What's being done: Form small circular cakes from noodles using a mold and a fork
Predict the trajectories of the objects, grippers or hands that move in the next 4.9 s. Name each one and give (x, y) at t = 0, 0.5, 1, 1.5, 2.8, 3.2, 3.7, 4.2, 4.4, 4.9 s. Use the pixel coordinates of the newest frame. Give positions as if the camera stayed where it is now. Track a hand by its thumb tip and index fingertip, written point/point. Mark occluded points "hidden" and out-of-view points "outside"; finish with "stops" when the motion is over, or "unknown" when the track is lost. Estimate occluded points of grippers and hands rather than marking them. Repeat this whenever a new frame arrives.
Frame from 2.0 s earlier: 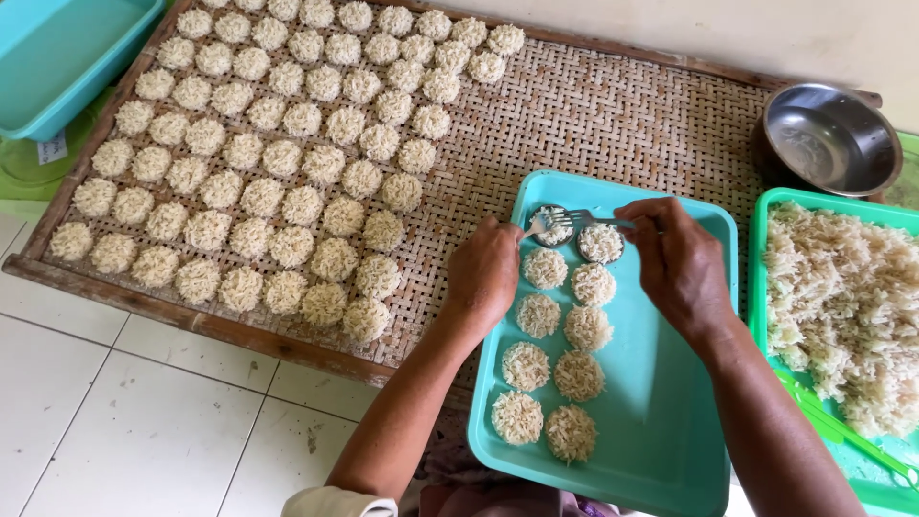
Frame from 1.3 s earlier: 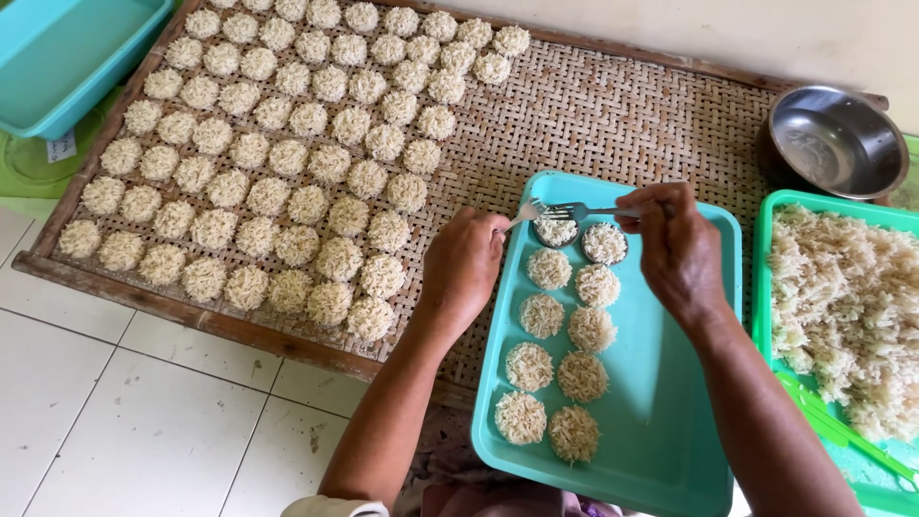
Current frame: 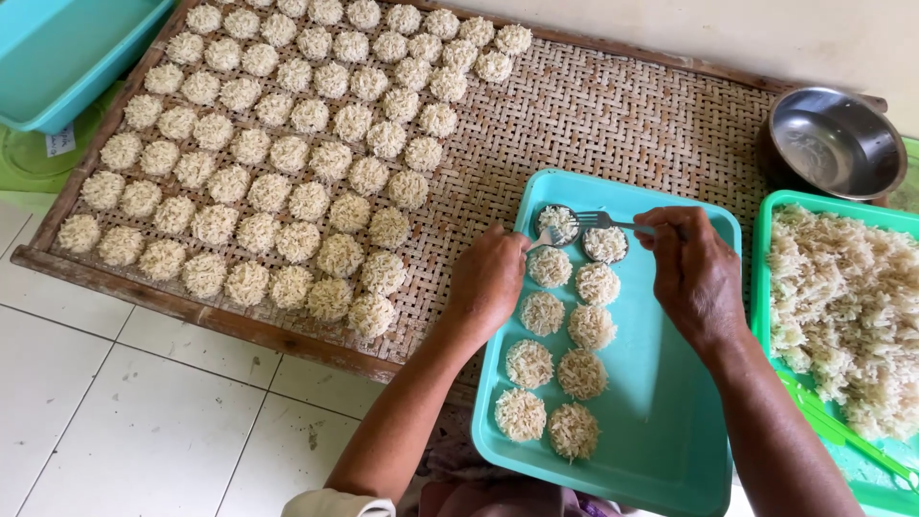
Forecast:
metal fork: (528, 248) (518, 237) (518, 240) (521, 237) (530, 241) (533, 233) (620, 260) (696, 324) (680, 327) (629, 311)
metal fork: (626, 224) (609, 216) (608, 217) (597, 224) (609, 212) (617, 219) (643, 271) (657, 315) (641, 320) (596, 304)
left hand: (517, 255)/(521, 250) (507, 246)/(509, 240) (503, 249)/(508, 243) (504, 246)/(508, 242) (512, 251)/(516, 246) (521, 241)/(523, 235) (603, 280)/(607, 275) (671, 339)/(676, 338) (656, 346)/(660, 336) (611, 329)/(614, 318)
right hand: (662, 224)/(651, 225) (643, 218)/(627, 217) (640, 225)/(625, 220) (637, 226)/(620, 221) (645, 205)/(627, 207) (651, 218)/(633, 214) (676, 327)/(654, 320) outside/(917, 418) outside outside

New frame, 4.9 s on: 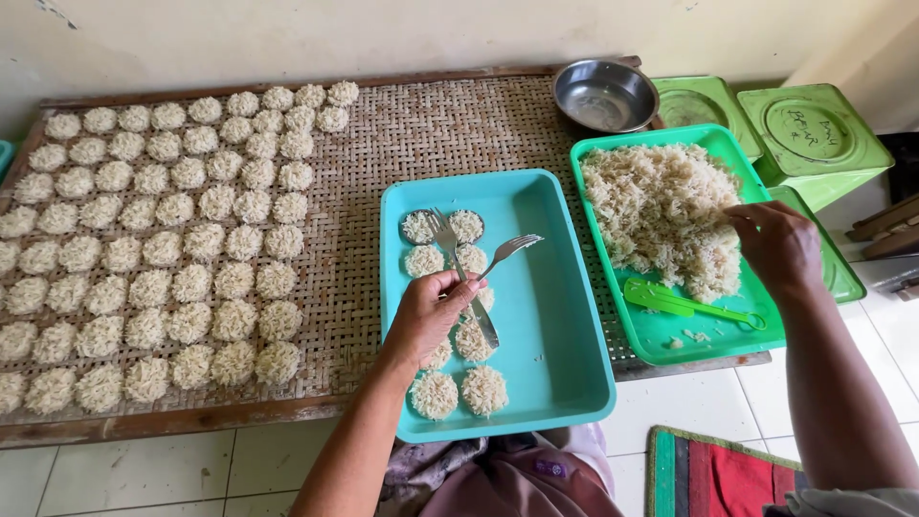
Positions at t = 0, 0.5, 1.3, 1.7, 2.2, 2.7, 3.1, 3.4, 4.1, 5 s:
metal fork: (488, 269) (480, 260) (465, 253) (386, 232) (360, 234) (371, 237) (396, 237) (404, 237) (412, 235) (367, 235)
metal fork: (461, 273) (451, 265) (436, 259) (367, 246) (339, 248) (349, 250) (370, 245) (379, 244) (388, 242) (346, 248)
small clump of noodles: hidden hidden (766, 222) (561, 193) (411, 227) stops
small clump of noodles: hidden hidden hidden hidden hidden hidden hidden hidden (710, 190) (505, 200)
left hand: (477, 288)/(482, 280) (468, 279)/(473, 273) (452, 276)/(460, 268) (377, 252)/(389, 243) (349, 251)/(357, 248) (363, 254)/(368, 249) (387, 258)/(396, 248) (394, 254)/(404, 245) (402, 254)/(412, 247) (358, 256)/(368, 247)
right hand: (733, 215)/(729, 214) (704, 249)/(731, 214) (789, 214)/(775, 211) (579, 200)/(561, 187) (419, 217)/(415, 219) (477, 197)/(471, 193) (683, 175)/(678, 173) (711, 187)/(714, 185) (701, 207)/(714, 176) (517, 203)/(498, 187)

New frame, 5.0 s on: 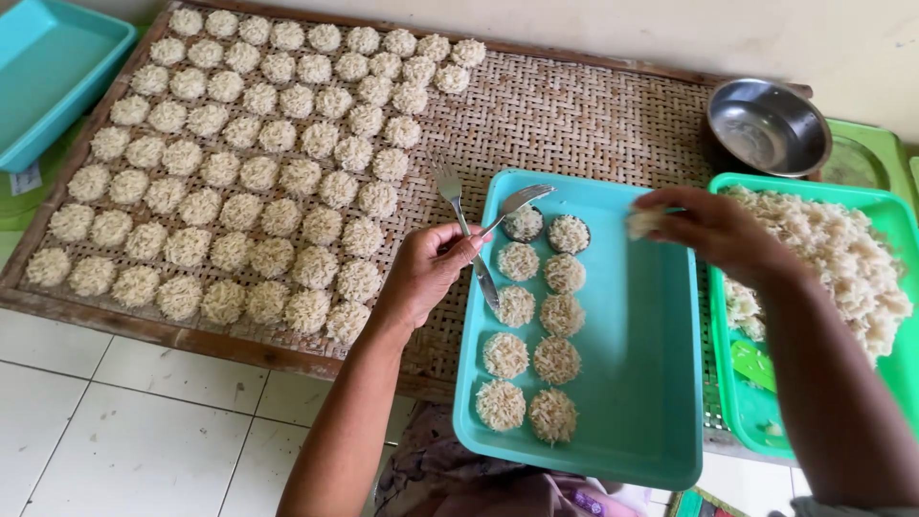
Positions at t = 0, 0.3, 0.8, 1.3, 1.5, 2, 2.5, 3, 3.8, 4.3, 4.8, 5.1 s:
metal fork: (492, 224) (481, 222) (481, 223) (490, 228) (492, 231) (511, 230) (603, 197) (527, 238) (532, 225) (536, 227) (538, 225) (526, 236)
metal fork: (467, 233) (454, 228) (458, 228) (466, 234) (469, 237) (488, 232) (600, 192) (686, 234) (636, 210) (634, 210) (644, 215) (641, 224)
small clump of noodles: (645, 221) (571, 225) (564, 228) (564, 228) (564, 228) (564, 228) hidden hidden hidden hidden hidden hidden
left hand: (479, 245)/(488, 236) (468, 239)/(473, 234) (470, 239)/(475, 237) (479, 244)/(483, 242) (482, 247)/(485, 246) (503, 245)/(505, 241) (593, 226)/(587, 213) (517, 252)/(519, 238) (517, 233)/(524, 224) (522, 233)/(529, 226) (523, 232)/(529, 223) (514, 248)/(516, 242)
right hand: (660, 229)/(638, 204) (587, 216)/(568, 209) (595, 208)/(585, 200) (584, 274)/(580, 258) (579, 270)/(574, 263) (606, 245)/(595, 243) (637, 222)/(626, 227) (748, 239)/(763, 231) (657, 215)/(650, 213) (660, 214)/(651, 213) (670, 221)/(661, 219) (675, 225)/(672, 221)

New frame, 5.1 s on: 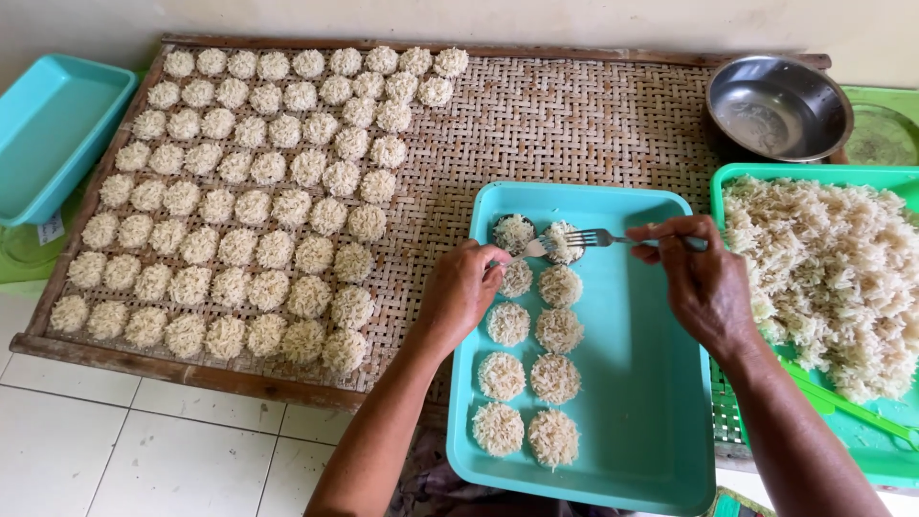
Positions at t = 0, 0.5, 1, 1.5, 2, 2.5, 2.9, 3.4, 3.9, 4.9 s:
metal fork: (513, 257) (511, 259) (514, 256) (506, 251) (491, 263) (500, 261) (513, 260) (518, 267) (516, 276) (515, 255)
metal fork: (627, 240) (608, 243) (612, 230) (615, 217) (587, 219) (584, 238) (622, 241) (612, 247) (604, 240) (621, 249)
left hand: (500, 271)/(502, 264) (498, 272)/(505, 263) (501, 271)/(506, 262) (496, 262)/(502, 252) (478, 275)/(486, 266) (490, 276)/(495, 268) (501, 275)/(501, 268) (502, 278)/(507, 271) (505, 289)/(510, 278) (500, 269)/(506, 259)
right hand: (663, 239)/(661, 235) (640, 242)/(628, 243) (643, 228)/(632, 230) (646, 209)/(635, 211) (612, 212)/(600, 214) (610, 234)/(599, 232) (666, 234)/(662, 232) (649, 245)/(634, 244) (628, 243)/(619, 240) (649, 249)/(639, 248)

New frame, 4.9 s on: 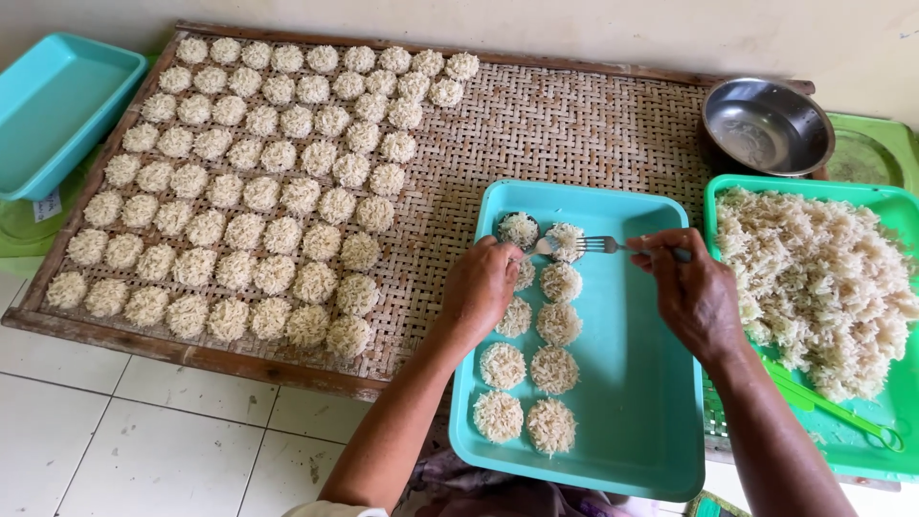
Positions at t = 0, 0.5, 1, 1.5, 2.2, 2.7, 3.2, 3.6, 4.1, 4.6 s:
metal fork: (524, 253) (526, 250) (511, 250) (512, 253) (533, 268) (483, 237) (477, 253) (482, 249) (491, 249) (477, 245)
metal fork: (630, 248) (629, 232) (606, 221) (615, 230) (623, 246) (625, 220) (570, 227) (580, 228) (568, 222) (569, 221)
left hand: (510, 265)/(515, 256) (511, 259)/(517, 252) (500, 259)/(504, 252) (500, 264)/(505, 255) (523, 275)/(525, 272) (470, 246)/(472, 237) (464, 265)/(469, 256) (470, 262)/(475, 254) (482, 260)/(485, 252) (466, 257)/(472, 249)
right hand: (657, 249)/(647, 248) (653, 232)/(642, 232) (630, 214)/(620, 214) (647, 223)/(637, 225) (652, 247)/(651, 244) (660, 223)/(654, 216) (594, 221)/(582, 223) (612, 226)/(598, 226) (592, 226)/(579, 222) (592, 221)/(580, 222)

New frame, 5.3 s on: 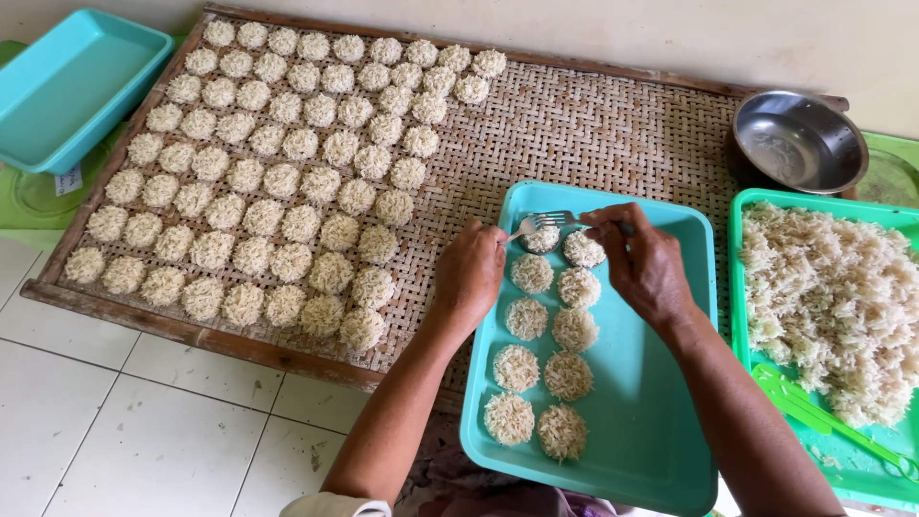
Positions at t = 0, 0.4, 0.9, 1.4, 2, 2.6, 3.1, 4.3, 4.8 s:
metal fork: (508, 237) (511, 238) (496, 244) (503, 255) (495, 253) (497, 257) (498, 260) (493, 241) (499, 246)
metal fork: (586, 221) (589, 226) (590, 216) (598, 230) (588, 240) (569, 240) (584, 233) (595, 219) (581, 221)
left hand: (497, 251)/(500, 241) (500, 250)/(503, 241) (485, 259)/(488, 250) (492, 267)/(497, 259) (479, 262)/(486, 254) (486, 270)/(489, 262) (489, 274)/(492, 266) (479, 253)/(484, 249) (487, 259)/(490, 254)
right hand: (611, 226)/(595, 221) (612, 227)/(599, 227) (619, 215)/(605, 214) (631, 224)/(617, 226) (615, 244)/(603, 241) (583, 249)/(569, 241) (614, 235)/(601, 233) (621, 220)/(607, 221) (606, 229)/(590, 228)

